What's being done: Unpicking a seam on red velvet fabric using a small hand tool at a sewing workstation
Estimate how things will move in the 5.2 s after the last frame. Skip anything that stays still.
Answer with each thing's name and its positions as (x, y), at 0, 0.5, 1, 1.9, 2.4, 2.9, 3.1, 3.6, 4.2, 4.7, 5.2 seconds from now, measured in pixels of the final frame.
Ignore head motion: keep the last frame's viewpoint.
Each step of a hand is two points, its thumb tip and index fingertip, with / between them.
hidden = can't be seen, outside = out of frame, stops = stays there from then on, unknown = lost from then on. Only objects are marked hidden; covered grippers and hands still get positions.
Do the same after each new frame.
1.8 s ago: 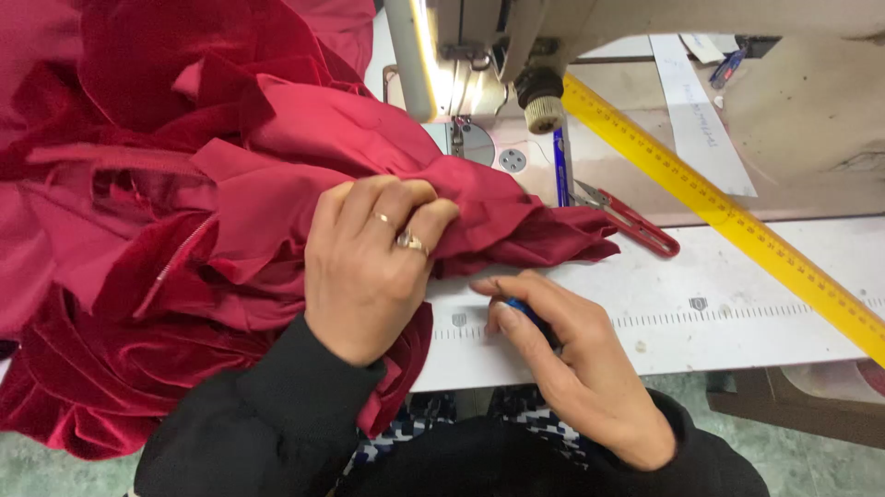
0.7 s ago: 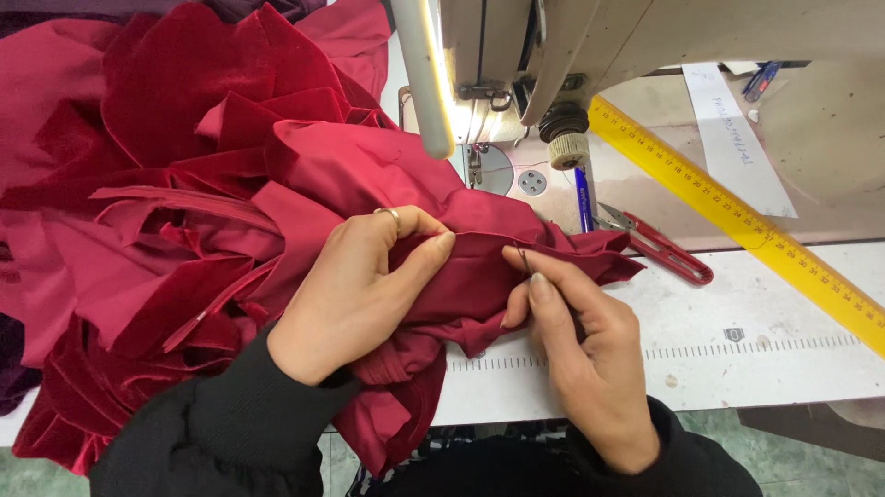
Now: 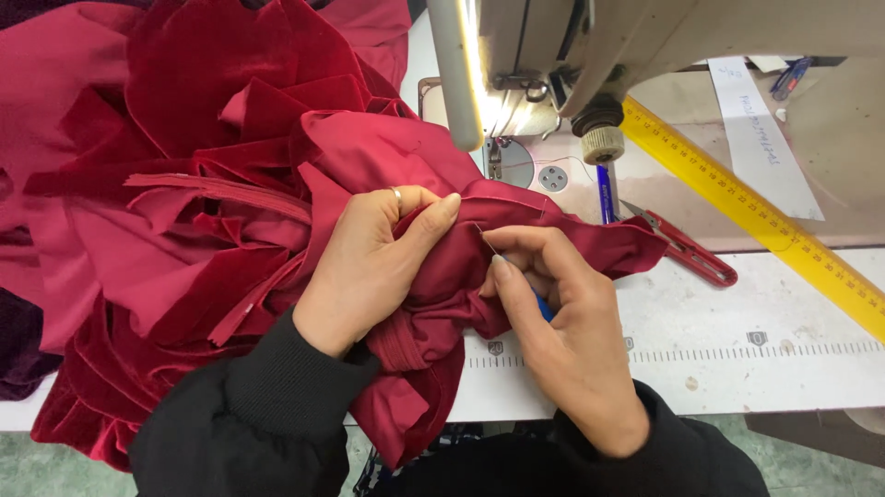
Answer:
red velvet garment with satin lining: (283, 221) (289, 212) stops
blue-handled seam ripper: (532, 297) (532, 288) (535, 281) (532, 284) (533, 283) (527, 278) (526, 275) (521, 277) (541, 275) (533, 286) (531, 289)
left hand: (457, 197)/(408, 242) (482, 212)/(471, 234) (474, 200)/(449, 243) (471, 197)/(443, 244) (471, 197)/(449, 245) (468, 207)/(444, 248) (469, 207)/(470, 252) (471, 219)/(479, 248) (464, 208)/(463, 237) stops
right hand: (499, 267)/(487, 241) (499, 255)/(487, 240) (503, 254)/(491, 226) (500, 257)/(491, 244) (500, 254)/(491, 244) (493, 258)/(492, 250) (494, 256)/(493, 248) (487, 252)/(494, 229) (517, 242)/(504, 226) (500, 253)/(489, 222) (495, 257)/(488, 226)

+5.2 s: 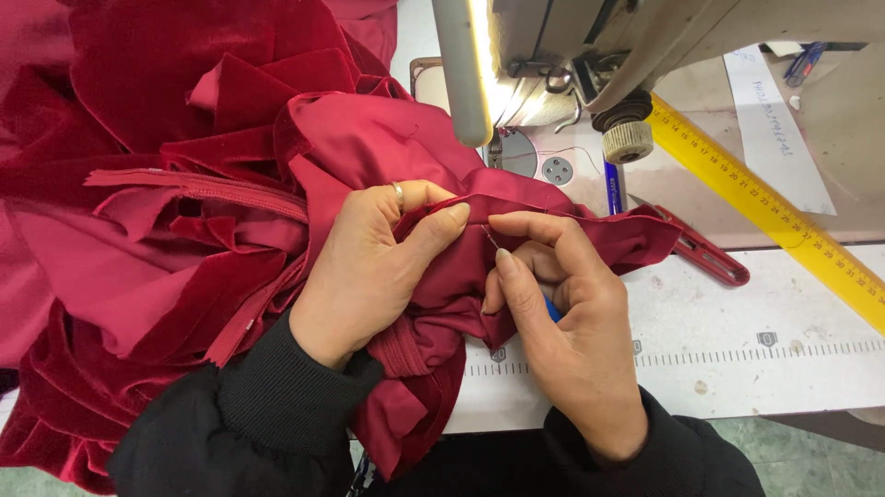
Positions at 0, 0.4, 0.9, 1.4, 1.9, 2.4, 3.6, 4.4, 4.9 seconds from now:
blue-handled seam ripper: (539, 295) (538, 296) (537, 295) (537, 295) (535, 296) (545, 278) (545, 281) (574, 248) (586, 265)
left hand: (465, 207)/(462, 242) (473, 210)/(475, 239) (474, 211)/(476, 240) (473, 214)/(473, 238) (473, 215)/(474, 247) (481, 222)/(484, 258) (470, 206)/(460, 245) (463, 203)/(445, 247) (469, 198)/(442, 248)
right hand: (500, 260)/(492, 226) (497, 260)/(495, 228) (494, 264)/(492, 232) (493, 263)/(491, 230) (490, 266)/(494, 237) (519, 246)/(499, 222) (519, 250)/(496, 232) (539, 236)/(544, 253) (534, 245)/(539, 228)

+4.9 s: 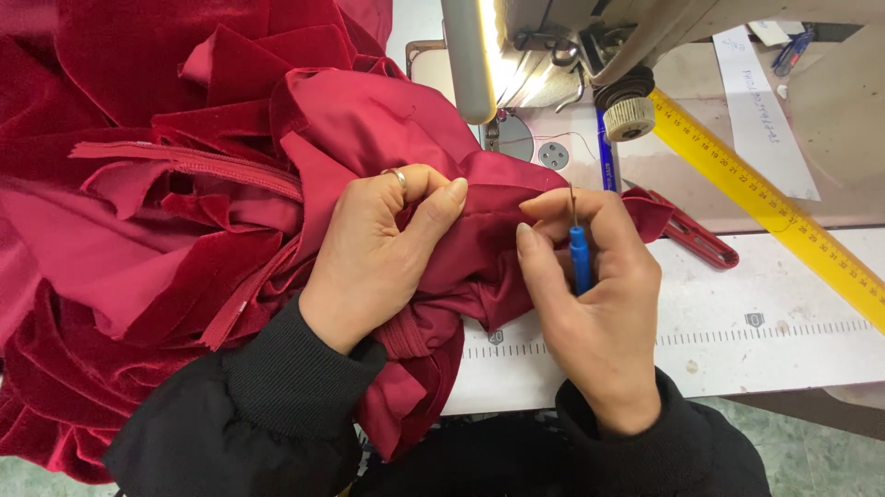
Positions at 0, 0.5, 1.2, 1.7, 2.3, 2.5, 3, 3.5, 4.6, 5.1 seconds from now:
red velvet garment with satin lining: (272, 188) (272, 188) (272, 188) (271, 187) (272, 186) (269, 187) (253, 187) (255, 187) stops
blue-handled seam ripper: (579, 251) (552, 277) (547, 276) (582, 242) (633, 247) (562, 296) (532, 273) (512, 277) (505, 274) (497, 272)
left hand: (463, 183)/(436, 235) (460, 182)/(425, 232) (461, 183)/(426, 236) (461, 183)/(422, 236) (456, 179)/(413, 233) (446, 166)/(395, 222) (441, 241)/(443, 180) (427, 193)/(435, 176) (433, 206)/(452, 189) (442, 215)/(427, 197)
right hand: (528, 231)/(533, 214) (516, 245)/(516, 210) (509, 241)/(509, 209) (563, 214)/(553, 199) (591, 231)/(595, 247) (532, 270)/(499, 262) (504, 234)/(474, 217) (480, 241)/(470, 220) (465, 244)/(464, 224) (458, 239)/(452, 221)

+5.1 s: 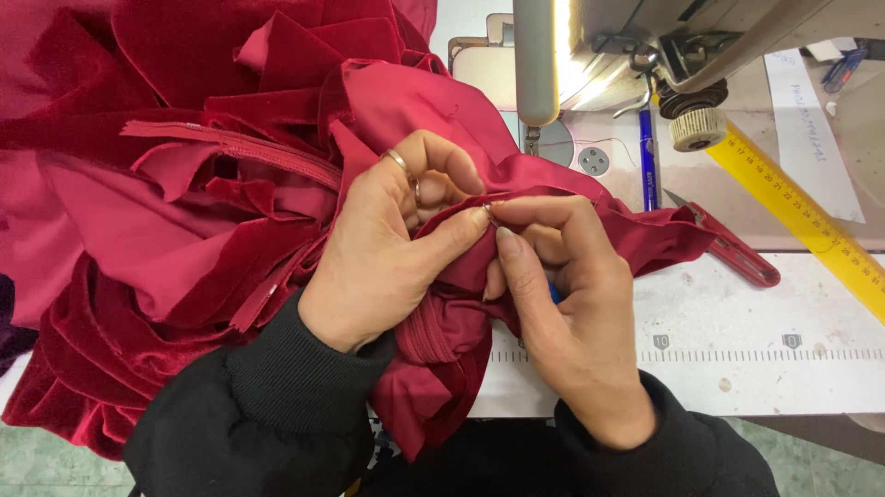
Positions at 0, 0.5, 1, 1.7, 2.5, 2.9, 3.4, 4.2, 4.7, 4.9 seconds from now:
blue-handled seam ripper: (541, 273) (566, 266) (556, 270) (552, 272) (544, 272) (566, 271) (604, 275) (567, 278) stops
left hand: (486, 212)/(474, 194) (476, 200)/(472, 190) (480, 203)/(493, 168) (478, 205)/(493, 173) (488, 206)/(492, 186) (502, 212)/(492, 198) (482, 226)/(482, 217) (497, 208)/(485, 190) stops
right hand: (503, 238)/(497, 219) (537, 230)/(525, 213) (521, 235)/(513, 211) (514, 238)/(510, 215) (505, 237)/(508, 217) (535, 239)/(522, 230) (619, 239)/(573, 241) (539, 246)/(522, 221) (529, 249)/(517, 226) (529, 249)/(516, 227)

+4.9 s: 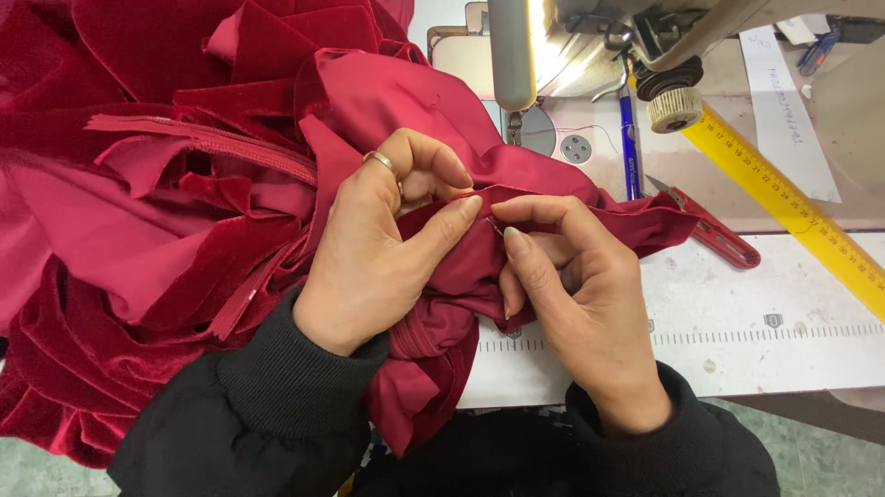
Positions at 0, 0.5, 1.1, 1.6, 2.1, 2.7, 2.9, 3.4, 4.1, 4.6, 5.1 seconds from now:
blue-handled seam ripper: (542, 269) (539, 266) (535, 267) (537, 262) (534, 262) (531, 264) (530, 265) (529, 265) (535, 265) (556, 252) (603, 243)
right hand: (507, 238)/(495, 218) (504, 237)/(495, 216) (498, 238)/(493, 218) (503, 234)/(489, 217) (498, 235)/(488, 218) (500, 240)/(486, 222) (497, 237)/(487, 221) (495, 239)/(487, 226) (505, 234)/(511, 223) (487, 248)/(508, 217) (561, 218)/(568, 237)

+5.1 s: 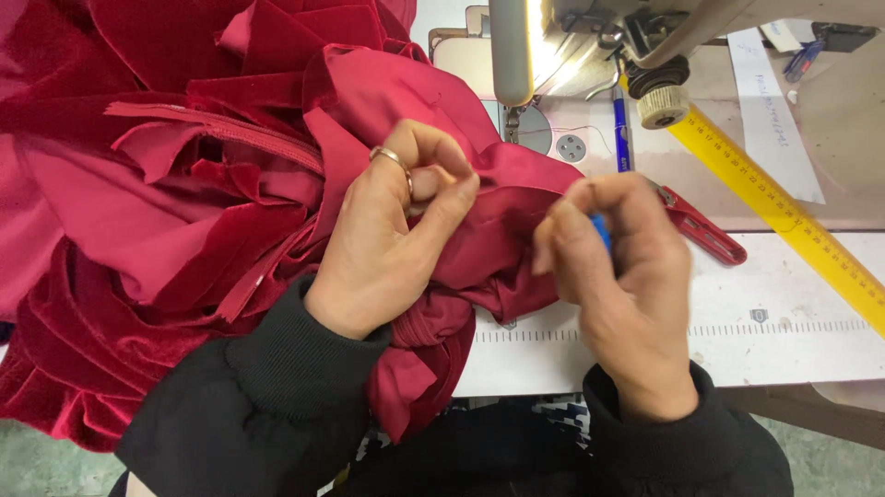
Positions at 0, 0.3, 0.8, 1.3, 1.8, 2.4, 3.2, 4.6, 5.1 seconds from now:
red velvet garment with satin lining: (297, 167) (275, 171) (266, 182) (270, 176) (297, 172) (308, 168) (308, 162) stops
blue-handled seam ripper: (600, 231) (578, 226) (616, 211) (618, 208) (629, 206) (545, 246) (540, 248) (552, 235) (537, 243)
left hand: (472, 182)/(462, 176) (468, 235)/(430, 154) (431, 226)/(434, 217) (456, 216)/(427, 218) (474, 169)/(453, 213) (473, 167)/(464, 205) (475, 177)/(466, 205) (466, 178)/(474, 205) (477, 181)/(482, 202)
right hand: (561, 207)/(567, 226) (526, 203)/(523, 176) (566, 193)/(566, 199) (568, 193)/(568, 198) (602, 192)/(591, 172) (507, 215)/(494, 196) (501, 217)/(492, 199) (528, 199)/(509, 182) (510, 211)/(490, 187)

